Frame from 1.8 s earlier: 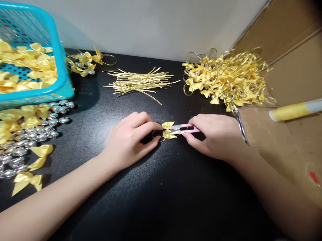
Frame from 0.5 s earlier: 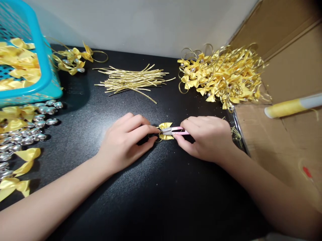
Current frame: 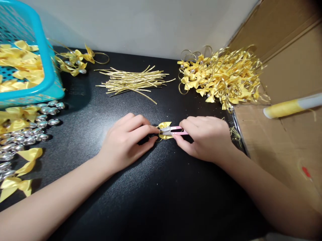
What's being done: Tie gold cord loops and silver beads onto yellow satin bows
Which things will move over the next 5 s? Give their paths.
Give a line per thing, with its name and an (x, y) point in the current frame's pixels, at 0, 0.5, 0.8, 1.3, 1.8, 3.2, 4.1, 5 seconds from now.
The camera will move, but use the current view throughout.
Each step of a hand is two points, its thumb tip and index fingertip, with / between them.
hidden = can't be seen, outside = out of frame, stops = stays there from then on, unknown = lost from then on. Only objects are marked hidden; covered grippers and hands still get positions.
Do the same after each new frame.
pink thread snips: (174, 131) (175, 132) (190, 126) (197, 155) (238, 125) (275, 176) stops
yellow satin bow with gold loop and bead: (165, 131) (165, 130) (166, 129) (157, 129) (147, 128) (162, 148) (165, 154) (164, 150)
left hand: (155, 135)/(158, 133) (156, 135)/(158, 132) (155, 135)/(156, 128) (144, 121)/(143, 125) (145, 122)/(142, 123) (156, 158)/(158, 149) (160, 157)/(155, 167) (161, 153)/(153, 164)
right hand: (177, 131)/(186, 133) (176, 131)/(186, 134) (185, 131)/(196, 128) (196, 148)/(195, 153) (236, 129)/(232, 121) (168, 146)/(171, 154) (170, 150)/(177, 162) (170, 149)/(174, 160)

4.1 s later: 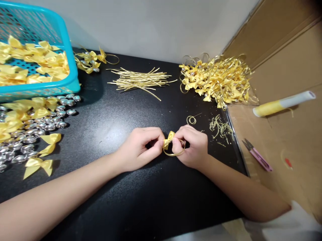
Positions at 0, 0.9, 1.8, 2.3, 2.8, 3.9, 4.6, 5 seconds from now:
left hand: (164, 143)/(160, 152) (166, 139)/(158, 149) (169, 142)/(158, 150) (165, 138)/(159, 147) (165, 140)/(159, 139) (162, 135)/(156, 141) (167, 140)/(161, 141) (166, 138)/(161, 142)
right hand: (174, 137)/(179, 147) (173, 137)/(176, 146) (174, 141)/(178, 150) (171, 145)/(174, 147) (172, 137)/(175, 147) (174, 136)/(175, 145) (171, 137)/(175, 147) (170, 139)/(175, 148)

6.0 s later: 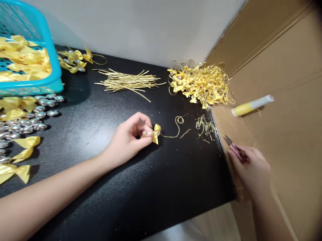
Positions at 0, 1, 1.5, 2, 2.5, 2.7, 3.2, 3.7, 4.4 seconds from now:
pink thread snips: (236, 150) (181, 137) (170, 141) (169, 141) (170, 141) (170, 141) (187, 131) (180, 136) (178, 139)
yellow satin bow with gold loop and bead: (156, 133) (156, 139) (157, 140) (157, 141) (157, 141) (157, 141) (157, 138) (158, 140) (158, 137)
left hand: (154, 137)/(149, 131) (159, 142)/(164, 132) (159, 142)/(164, 135) (160, 143)/(165, 138) (160, 143)/(166, 137) (160, 144)/(165, 137) (158, 139)/(155, 133) (156, 138)/(156, 139) (156, 138)/(158, 140)
right hand: (230, 151)/(233, 146) (184, 139)/(181, 139) (165, 142)/(166, 144) (165, 142)/(167, 144) (165, 142)/(168, 145) (164, 142)/(167, 145) (171, 135)/(172, 131) (164, 140)/(164, 141) (174, 145)/(170, 135)

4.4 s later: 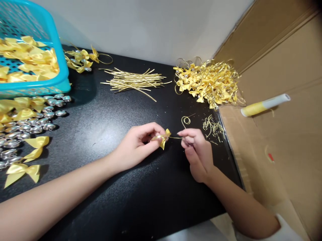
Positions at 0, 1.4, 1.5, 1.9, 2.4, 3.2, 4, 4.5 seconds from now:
pink thread snips: (188, 141) (179, 145) (178, 145) (178, 145) (187, 140) (246, 151) (188, 149) (188, 149)
yellow satin bow with gold loop and bead: (165, 138) (163, 139) (163, 139) (163, 139) (163, 138) (166, 138) (171, 140) (171, 140)
left hand: (163, 139)/(165, 141) (166, 143)/(171, 140) (167, 143)/(170, 141) (167, 143)/(170, 142) (167, 142)/(170, 133) (164, 136)/(163, 136) (164, 145)/(164, 149) (163, 145)/(164, 149)
right hand: (182, 147)/(178, 136) (173, 144)/(173, 141) (173, 144)/(173, 141) (174, 144)/(174, 140) (181, 141)/(179, 133) (240, 148)/(242, 145) (179, 150)/(177, 145) (180, 149)/(176, 145)

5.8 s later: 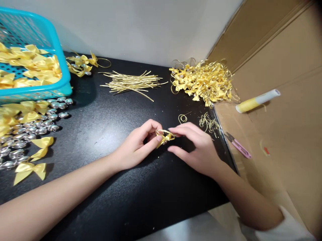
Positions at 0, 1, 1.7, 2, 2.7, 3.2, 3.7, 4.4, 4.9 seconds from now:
right hand: (171, 147)/(169, 135) (171, 138)/(169, 139) (171, 140)/(171, 142) (166, 144)/(173, 142) (170, 141)/(171, 148) (168, 146)/(170, 149) (167, 141)/(168, 144) stops

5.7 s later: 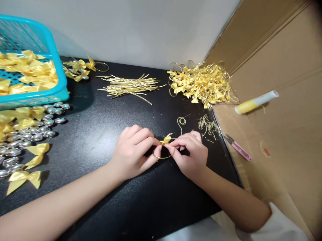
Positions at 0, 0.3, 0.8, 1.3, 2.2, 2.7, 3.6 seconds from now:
yellow satin bow with gold loop and bead: (166, 140) (162, 145) (163, 146) (163, 146) (162, 142) (184, 118) hidden
left hand: (160, 145)/(159, 147) (159, 153)/(157, 145) (161, 145)/(159, 153) (161, 146)/(158, 152) (160, 143)/(158, 151) (160, 142)/(157, 147) (148, 151)/(147, 148)
right hand: (167, 143)/(171, 149) (164, 145)/(169, 151) (163, 147)/(166, 151) (164, 147)/(167, 153) (176, 137)/(174, 144) (189, 111)/(189, 115) (208, 93)/(208, 92)

